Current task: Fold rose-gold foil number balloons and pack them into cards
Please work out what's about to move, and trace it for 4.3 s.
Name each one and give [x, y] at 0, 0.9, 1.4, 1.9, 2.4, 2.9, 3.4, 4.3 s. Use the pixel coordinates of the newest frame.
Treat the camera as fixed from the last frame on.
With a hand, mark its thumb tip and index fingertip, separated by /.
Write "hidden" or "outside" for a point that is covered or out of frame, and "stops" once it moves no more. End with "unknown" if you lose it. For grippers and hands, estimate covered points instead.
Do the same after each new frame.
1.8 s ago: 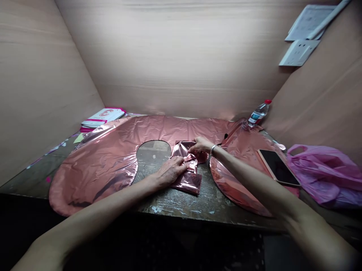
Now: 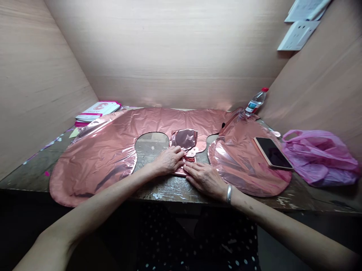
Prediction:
folded rose-gold foil balloon: [186, 153] [187, 153] [186, 154] [186, 153] [187, 152] [185, 157] [185, 160] [182, 165]
left hand: [185, 161]/[184, 157] [187, 163]/[188, 157] [188, 163]/[189, 156] [188, 163]/[189, 156] [188, 163]/[190, 156] [186, 162]/[186, 158] [178, 160]/[180, 157] [173, 176]/[174, 175]
right hand: [187, 176]/[183, 170] [197, 138]/[194, 136] [175, 135]/[182, 136] [182, 136]/[183, 136] [182, 140]/[185, 140] [184, 148]/[185, 151] [184, 155]/[185, 155] [187, 161]/[184, 165]

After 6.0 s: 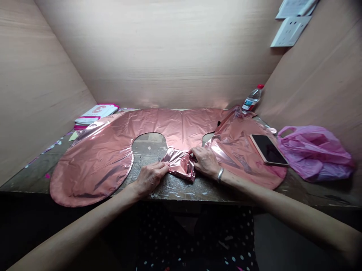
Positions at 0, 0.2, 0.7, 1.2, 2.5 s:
right hand: [190, 158]/[190, 155] [191, 156]/[192, 155] [192, 153]/[190, 154] [190, 162]/[185, 152] [193, 178]/[178, 164]

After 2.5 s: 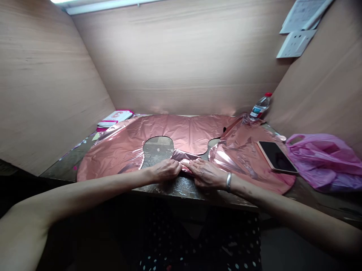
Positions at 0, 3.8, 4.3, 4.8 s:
white printed packaging card sleeve: [119, 116] hidden [107, 117] [122, 126]

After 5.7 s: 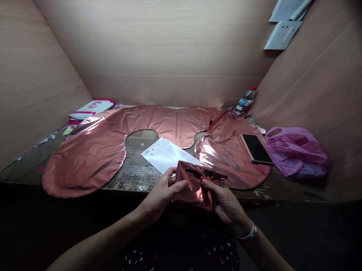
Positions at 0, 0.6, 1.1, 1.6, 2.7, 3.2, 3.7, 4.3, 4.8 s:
folded rose-gold foil balloon: [198, 185] [196, 203] [205, 199] [225, 182] [202, 183] [187, 182] [189, 181] [191, 163] [202, 189]
white printed packaging card sleeve: [169, 157] [169, 157] [169, 157] [174, 163] [162, 192] [157, 188] [157, 183] [157, 177] [157, 175]
left hand: [185, 180]/[186, 170] [189, 188]/[193, 187] [201, 178]/[202, 183] [172, 160]/[175, 143] [161, 219]/[167, 182] [164, 218]/[168, 181] unknown
right hand: [202, 180]/[201, 177] [218, 237]/[215, 199] [215, 194]/[201, 186] [222, 181]/[214, 183] [205, 182]/[197, 184] [192, 182]/[183, 178] [193, 181]/[183, 173] [193, 165]/[186, 164] [211, 188]/[200, 184]

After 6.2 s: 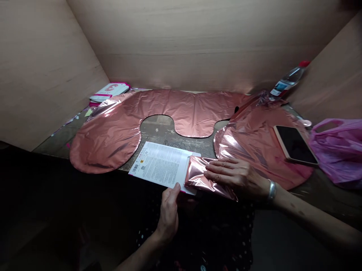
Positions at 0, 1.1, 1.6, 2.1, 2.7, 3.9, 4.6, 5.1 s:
folded rose-gold foil balloon: [209, 178] [200, 182] [214, 183] [230, 198] [207, 205] [189, 161] [214, 48] [191, 84]
white printed packaging card sleeve: [163, 166] [163, 162] [166, 163] [173, 162] [172, 166] [177, 136] [180, 132] [179, 134]
left hand: [179, 182]/[184, 189] [175, 184]/[181, 189] [175, 200]/[173, 181] [174, 184]/[179, 161] [176, 160]/[170, 151] [160, 143]/[165, 135] [167, 113]/[167, 122] [166, 115]/[168, 119]
right hand: [217, 178]/[206, 175] [207, 182]/[196, 177] [221, 186]/[207, 181] [225, 190]/[212, 194] [219, 204]/[197, 206] [204, 152]/[178, 153] [212, 43]/[200, 49] [202, 77]/[211, 83]

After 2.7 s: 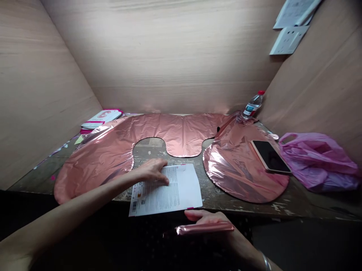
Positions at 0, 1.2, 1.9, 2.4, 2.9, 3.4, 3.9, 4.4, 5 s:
folded rose-gold foil balloon: [203, 228] [179, 185] [187, 107] [175, 120] [177, 116] [170, 118] [174, 120] [181, 121] [190, 143]
white printed packaging card sleeve: [166, 189] [168, 163] [171, 158] [170, 159] [167, 158] [169, 158] [171, 158] [172, 163] [187, 217]
left hand: [170, 182]/[163, 173] [153, 170]/[158, 163] [159, 143]/[158, 150] [158, 143]/[159, 146] [154, 143]/[157, 145] [155, 143]/[158, 145] [157, 144]/[159, 145] [157, 144]/[159, 146] [167, 173]/[166, 176]
right hand: [212, 225]/[193, 231] [191, 175]/[170, 179] [184, 107]/[178, 104] [183, 116]/[191, 119] [184, 107]/[189, 114] [179, 106]/[177, 113] [187, 110]/[186, 115] [191, 113]/[193, 118] [190, 152]/[199, 146]

